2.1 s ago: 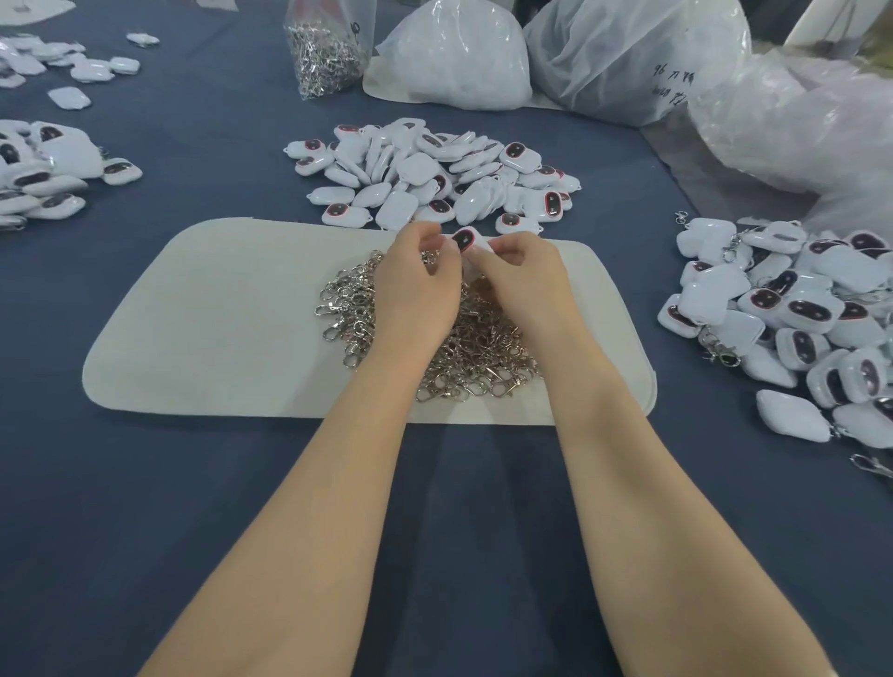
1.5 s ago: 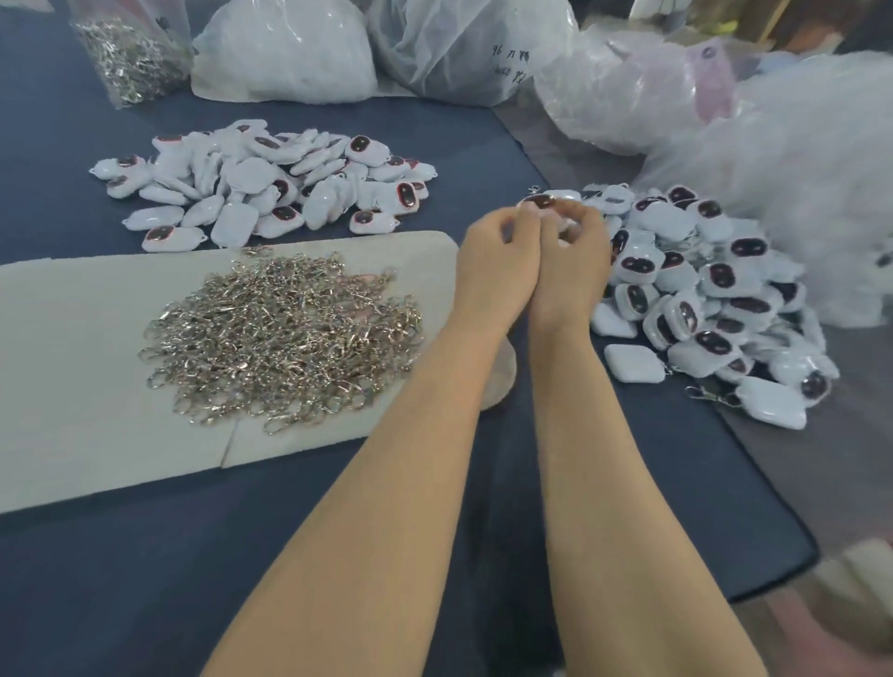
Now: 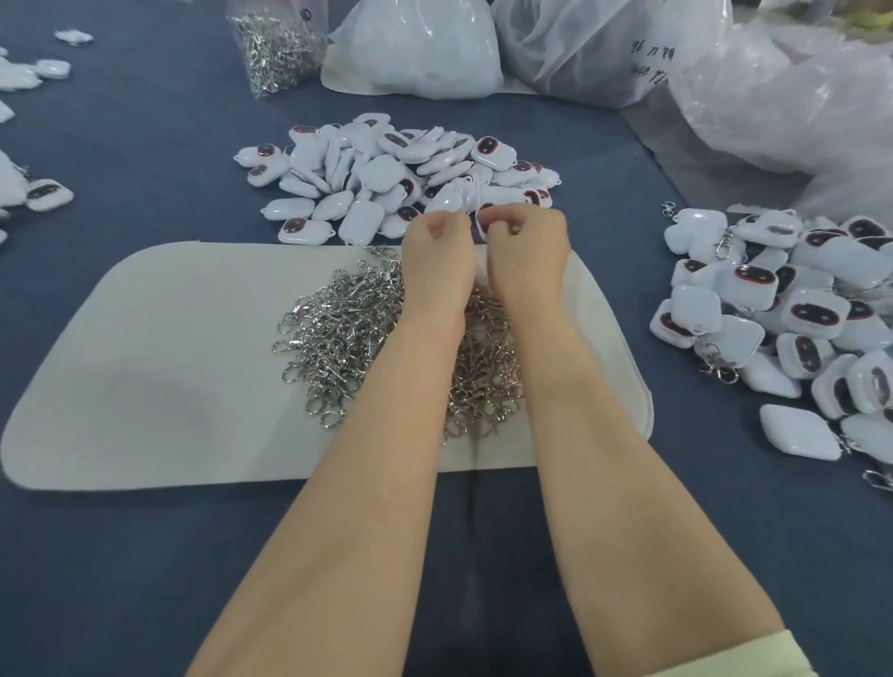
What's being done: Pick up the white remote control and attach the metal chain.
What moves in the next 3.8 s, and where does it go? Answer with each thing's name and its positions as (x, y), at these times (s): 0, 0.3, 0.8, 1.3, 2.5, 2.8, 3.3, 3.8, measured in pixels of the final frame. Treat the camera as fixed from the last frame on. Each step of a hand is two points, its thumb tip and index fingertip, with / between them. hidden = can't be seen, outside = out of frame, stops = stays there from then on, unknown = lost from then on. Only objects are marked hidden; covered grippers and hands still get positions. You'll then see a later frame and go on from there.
white remote control: (488, 223) (451, 237) (399, 263) (402, 271) (392, 272) (398, 272) (388, 269) (384, 266)
metal chain clasp: hidden hidden (455, 276) (443, 265) (427, 268) (433, 268) (424, 269) (424, 267)
left hand: (457, 221)/(461, 214) (458, 236)/(444, 235) (401, 266)/(393, 240) (425, 274)/(420, 239) (413, 260)/(413, 248) (425, 267)/(411, 246) (409, 260)/(400, 244) (408, 257)/(396, 246)
right hand: (503, 233)/(472, 219) (476, 243)/(486, 221) (450, 281)/(450, 275) (461, 260)/(439, 242) (427, 272)/(423, 268) (433, 267)/(440, 266) (423, 270)/(429, 265) (427, 269)/(419, 256)

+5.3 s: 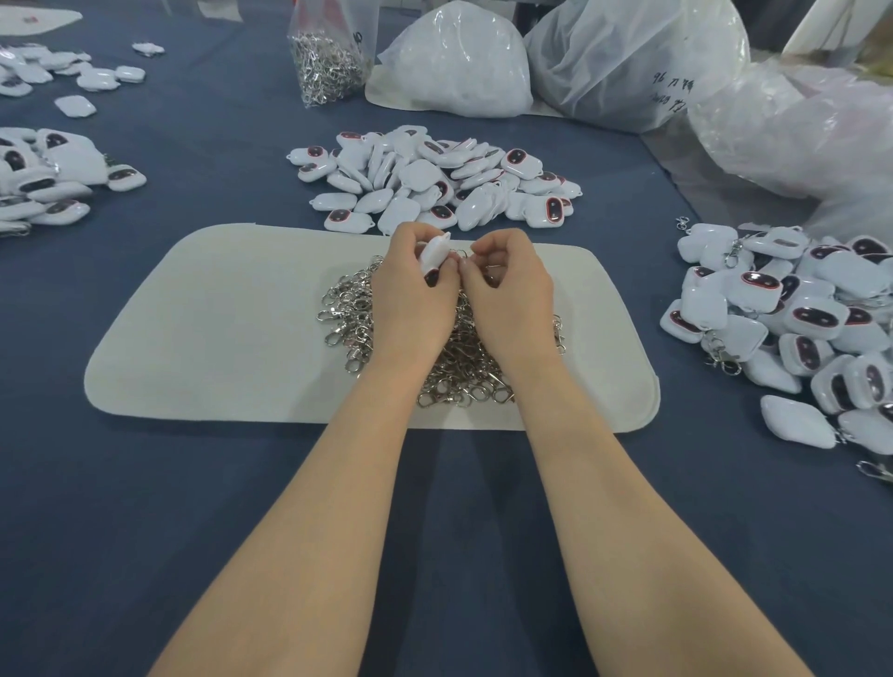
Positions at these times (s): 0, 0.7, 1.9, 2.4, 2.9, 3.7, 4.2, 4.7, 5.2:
white remote control: (434, 255) (434, 256) (460, 269) (457, 270) (451, 271) (444, 267) (452, 264) (443, 260) (438, 256)
metal chain clasp: (465, 255) (464, 259) (509, 265) (496, 263) (485, 264) (475, 256) (480, 247) (472, 257) (466, 243)
left hand: (451, 256)/(444, 236) (450, 256)/(440, 238) (480, 268)/(467, 255) (471, 266)/(462, 257) (465, 265)/(455, 256) (446, 254)/(439, 247) (448, 258)/(449, 247) (456, 249)/(456, 231) (434, 247)/(434, 239)
right hand: (463, 257)/(471, 250) (460, 261)/(466, 256) (501, 260)/(496, 255) (494, 264)/(489, 258) (488, 266)/(481, 261) (468, 261)/(456, 250) (488, 249)/(480, 241) (480, 264)/(468, 263) (466, 250)/(459, 243)

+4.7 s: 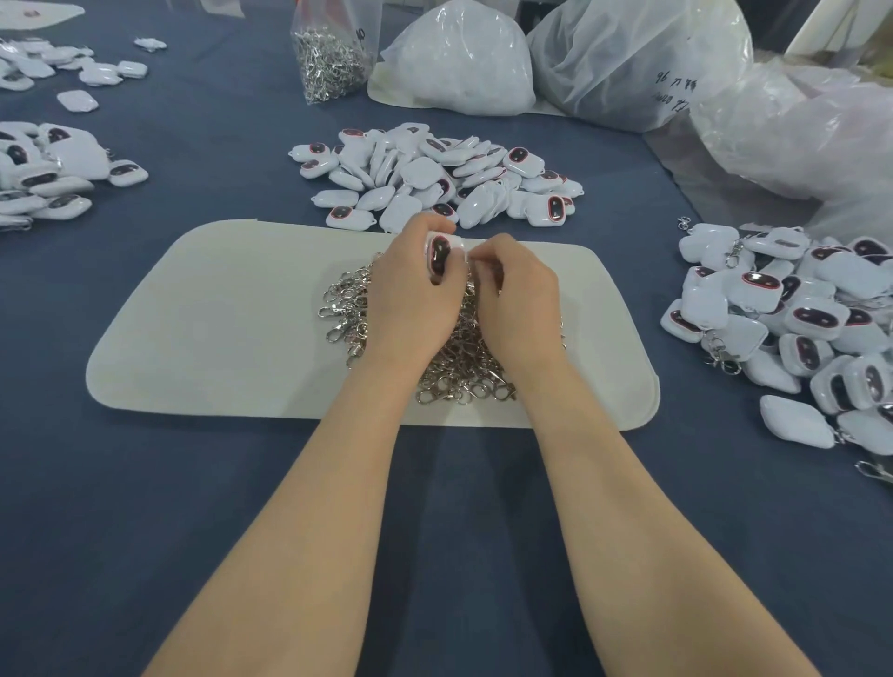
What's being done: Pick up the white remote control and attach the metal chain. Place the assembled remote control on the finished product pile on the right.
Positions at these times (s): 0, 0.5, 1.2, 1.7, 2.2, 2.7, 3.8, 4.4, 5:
white remote control: (444, 257) (439, 253) (467, 260) (435, 251) (440, 249) (439, 249) (437, 240) (512, 227) (787, 283)
metal chain clasp: (473, 254) (467, 240) (492, 241) (465, 259) (465, 237) (473, 245) (479, 249) hidden hidden
left hand: (457, 246)/(458, 228) (435, 244)/(435, 236) (463, 251)/(466, 248) (449, 249)/(443, 218) (430, 240)/(425, 239) (438, 237)/(426, 231) (437, 235)/(421, 219) (500, 232)/(498, 207) (787, 251)/(817, 308)
right hand: (481, 261)/(468, 260) (468, 247)/(461, 240) (499, 233)/(488, 236) (467, 266)/(465, 279) (462, 245)/(459, 247) (480, 238)/(474, 241) (461, 245)/(456, 239) (523, 228)/(535, 226) (810, 273)/(820, 250)

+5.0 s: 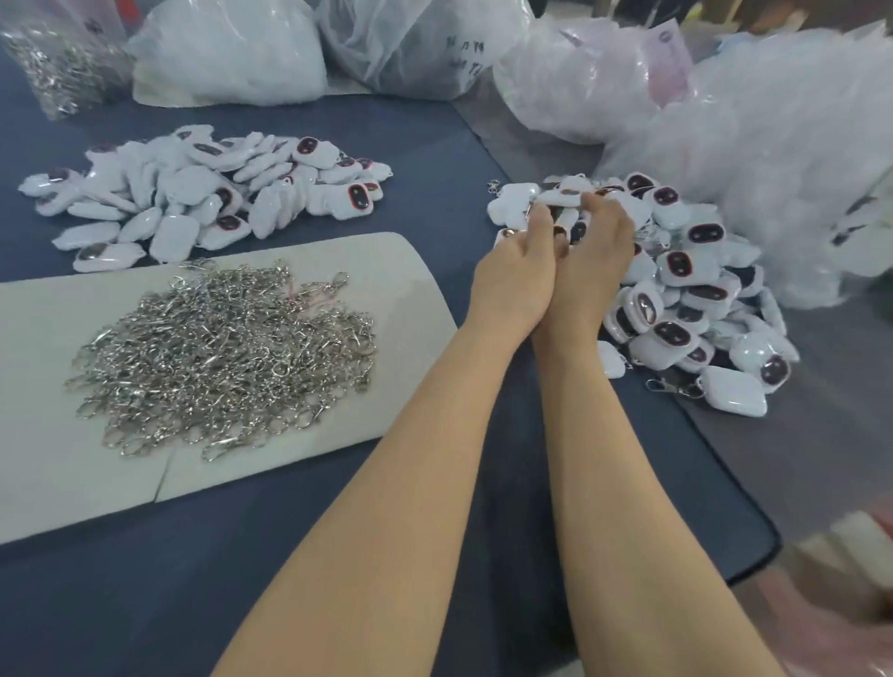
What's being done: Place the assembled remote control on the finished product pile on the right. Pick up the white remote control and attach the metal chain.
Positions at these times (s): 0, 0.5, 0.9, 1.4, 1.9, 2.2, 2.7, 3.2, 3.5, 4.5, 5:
white remote control: (562, 232) (526, 228) (547, 265) stops
white remote control: (266, 209) (266, 209) (264, 207) (261, 203) (226, 261) (214, 281) (199, 287) (201, 283) (201, 283) (180, 283) (191, 271)
metal chain clasp: hidden hidden hidden hidden hidden hidden (273, 261) (227, 260) (230, 265) (258, 264) (228, 265)
left hand: (543, 204)/(577, 253) (501, 188)/(527, 220) (268, 187)/(262, 177) (233, 223)/(231, 191) (191, 247)/(212, 251) (181, 285)/(198, 272) (202, 276)/(218, 259) (221, 262)/(224, 256) (213, 266)/(219, 272) (183, 268)/(197, 246) (212, 270)/(221, 271)
right hand: (574, 219)/(579, 196) (506, 216)/(505, 201) (272, 224)/(273, 196) (271, 191)/(262, 188) (285, 254)/(281, 246) (264, 306)/(268, 290) (268, 263)/(262, 258) (239, 269)/(233, 267) (250, 269)/(235, 250) (270, 258)/(247, 249) (242, 278)/(228, 264)

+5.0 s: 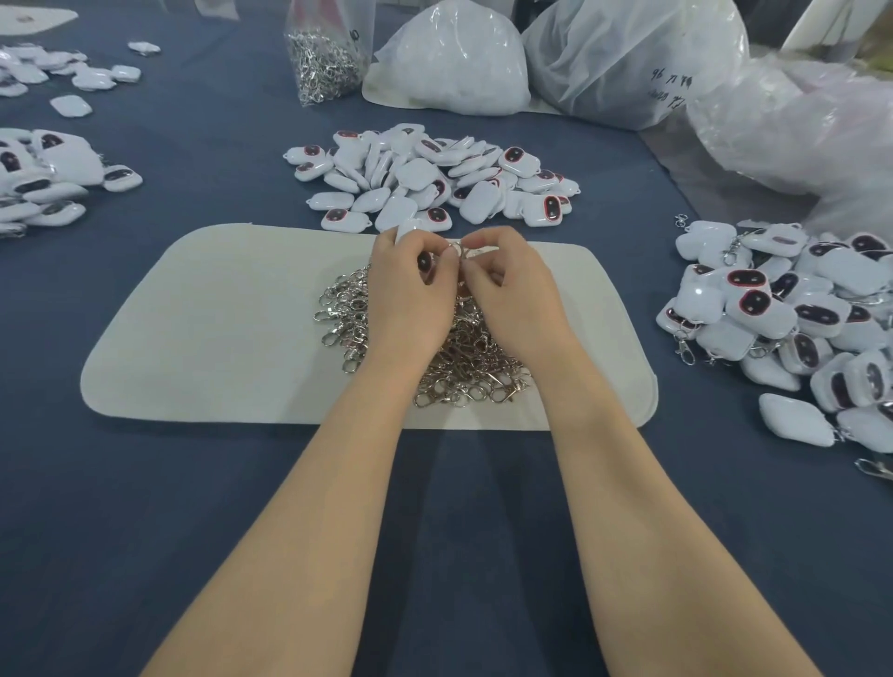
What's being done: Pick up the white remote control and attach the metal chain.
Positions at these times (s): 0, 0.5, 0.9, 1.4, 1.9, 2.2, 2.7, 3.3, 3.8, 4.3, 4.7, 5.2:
white remote control: (419, 247) (422, 247) (429, 247) (422, 255) (418, 252) (419, 253) (417, 250) (416, 250) (423, 250) (420, 240) (416, 239) (438, 261)
metal chain clasp: (460, 248) (488, 244) (477, 238) (471, 247) (470, 246) (477, 243) (456, 254) (460, 252) (463, 254) (462, 258) (468, 269) (471, 259)
left hand: (447, 249)/(451, 252) (461, 250)/(464, 248) (473, 257)/(471, 262) (461, 246)/(462, 257) (454, 243)/(456, 265) (450, 244)/(456, 265) (445, 245)/(451, 254) (444, 244)/(447, 255) (451, 254)/(458, 258) (447, 256)/(452, 257) (441, 255)/(447, 259) (455, 251)/(458, 243)
right hand: (467, 261)/(461, 247) (476, 250)/(481, 241) (473, 240)/(487, 235) (479, 242)/(492, 240) (474, 241)/(488, 238) (467, 238)/(482, 235) (458, 264)/(447, 245) (464, 252)/(458, 252) (465, 253)/(467, 247) (464, 260)/(465, 252) (459, 267)/(463, 261) (479, 261)/(482, 256)

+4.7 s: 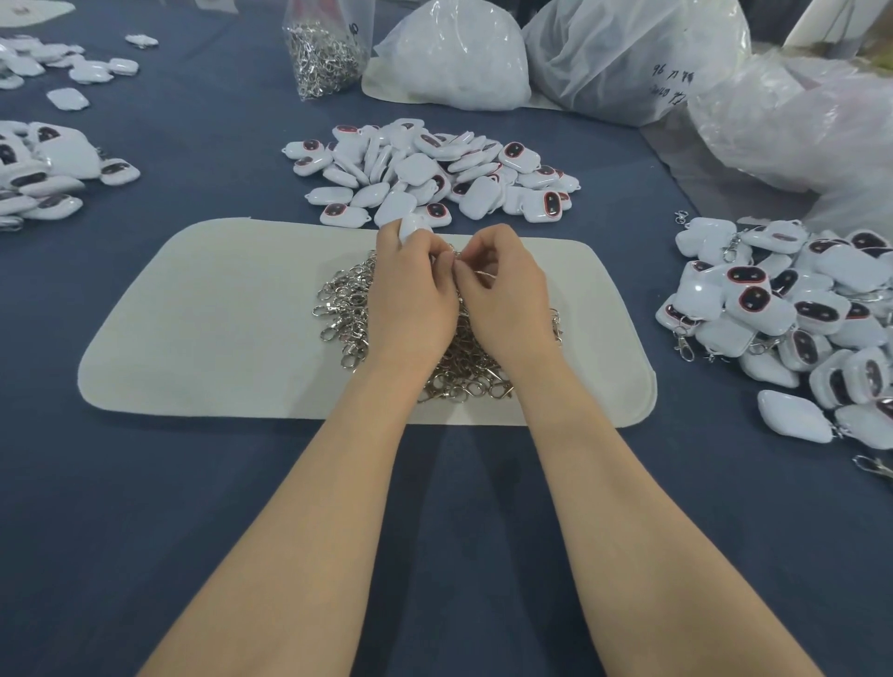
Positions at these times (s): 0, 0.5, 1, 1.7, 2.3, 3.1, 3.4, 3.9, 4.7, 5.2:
white remote control: (416, 235) (437, 256) (454, 263) (446, 262) (438, 257) (454, 252) (439, 251) (440, 255) (412, 239) (417, 247)
metal chain clasp: (467, 265) (471, 255) (483, 255) (474, 255) (470, 257) (484, 239) (479, 243) (469, 245) (455, 253) (461, 249)
left hand: (441, 251)/(446, 255) (455, 247)/(457, 239) (470, 257)/(452, 235) (460, 255)/(449, 240) (455, 246)/(444, 236) (442, 241)/(447, 235) (439, 240)/(437, 228) (463, 249)/(468, 259) (436, 247)/(440, 252) (452, 252)/(452, 256)
right hand: (458, 263)/(463, 256) (479, 257)/(482, 252) (490, 256)/(489, 251) (486, 271)/(475, 266) (483, 267)/(471, 259) (493, 229)/(481, 237) (492, 231)/(480, 231) (475, 244)/(470, 243) (464, 261)/(449, 245) (468, 252)/(470, 244)

